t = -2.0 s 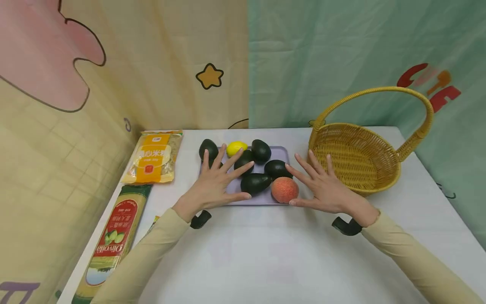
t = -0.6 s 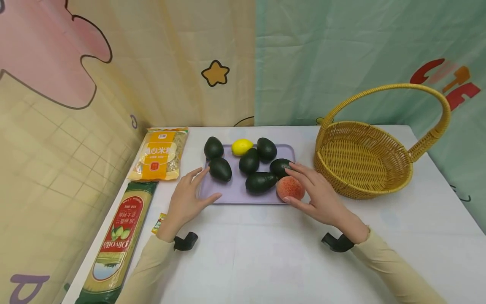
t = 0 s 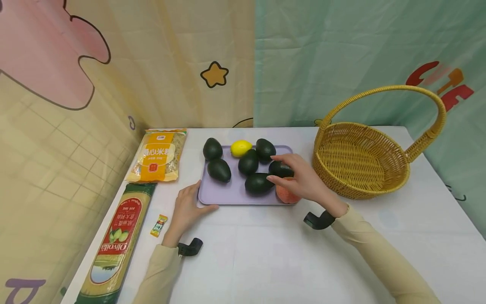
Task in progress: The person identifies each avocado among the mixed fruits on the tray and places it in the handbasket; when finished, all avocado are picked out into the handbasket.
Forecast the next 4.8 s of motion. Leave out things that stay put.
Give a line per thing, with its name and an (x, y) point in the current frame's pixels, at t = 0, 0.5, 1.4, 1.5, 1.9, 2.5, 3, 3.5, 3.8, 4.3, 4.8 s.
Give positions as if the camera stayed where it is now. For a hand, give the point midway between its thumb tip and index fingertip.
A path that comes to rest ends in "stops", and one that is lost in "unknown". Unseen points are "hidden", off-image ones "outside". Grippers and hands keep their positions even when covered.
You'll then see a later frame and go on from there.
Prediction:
dark green avocado: (280, 169) (280, 169) (281, 167) (280, 167) (280, 167) (281, 167) (284, 159) (285, 153) (287, 149) (301, 146) (335, 137)
right hand: (269, 171) (270, 161) (276, 163) (277, 164) (277, 166) (277, 164) (278, 156) (278, 150) (281, 148) (298, 144) (333, 134)

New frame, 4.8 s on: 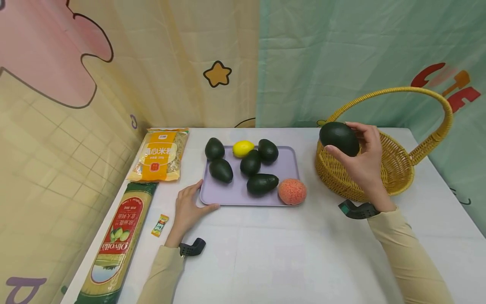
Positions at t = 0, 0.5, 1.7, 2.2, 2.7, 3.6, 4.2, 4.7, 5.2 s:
dark green avocado: (339, 139) (366, 135) (358, 134) (356, 140) (356, 142) (356, 145) (355, 146) stops
right hand: (337, 135) (365, 128) (357, 132) (353, 140) (353, 141) (351, 141) (350, 141) (352, 136) (359, 127)

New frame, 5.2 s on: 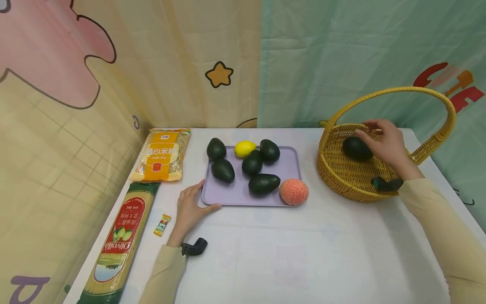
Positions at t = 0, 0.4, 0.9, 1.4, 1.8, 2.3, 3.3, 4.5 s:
right hand: (361, 127) (355, 128) (326, 151) (294, 171) (273, 176) (265, 178) (259, 185) (255, 188)

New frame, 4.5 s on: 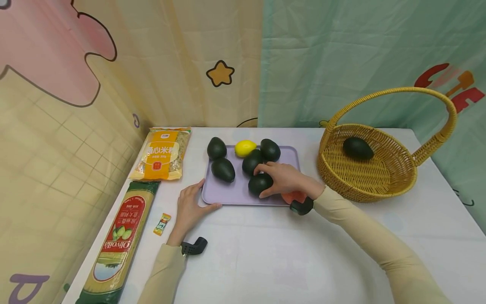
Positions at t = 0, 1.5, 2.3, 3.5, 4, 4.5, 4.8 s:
dark green avocado: (261, 185) (320, 147) (372, 140) (383, 147) (384, 152) (383, 156) (381, 159)
right hand: (256, 187) (316, 147) (371, 136) (385, 145) (386, 154) (384, 156) (382, 157)

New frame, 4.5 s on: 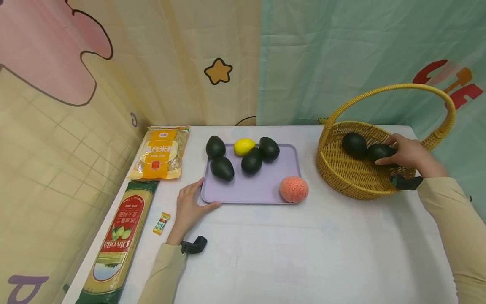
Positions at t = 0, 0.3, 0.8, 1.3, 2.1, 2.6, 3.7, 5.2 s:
right hand: (383, 153) (380, 155) (379, 154) (379, 154) (376, 144) (349, 147) (284, 139) (263, 145)

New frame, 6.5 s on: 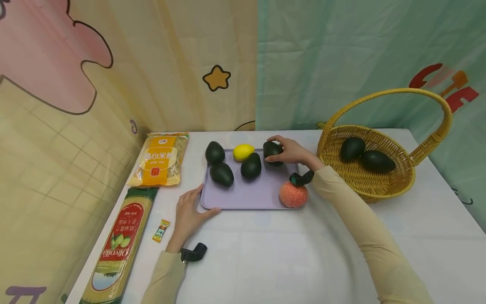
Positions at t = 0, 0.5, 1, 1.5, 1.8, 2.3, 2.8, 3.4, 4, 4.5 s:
dark green avocado: (273, 153) (272, 147) (278, 140) (309, 133) (340, 131) (368, 132) (344, 138) (337, 142) (335, 144) (333, 146)
right hand: (266, 150) (263, 143) (270, 136) (305, 127) (340, 123) (369, 124) (341, 131) (333, 139) (333, 138) (338, 138)

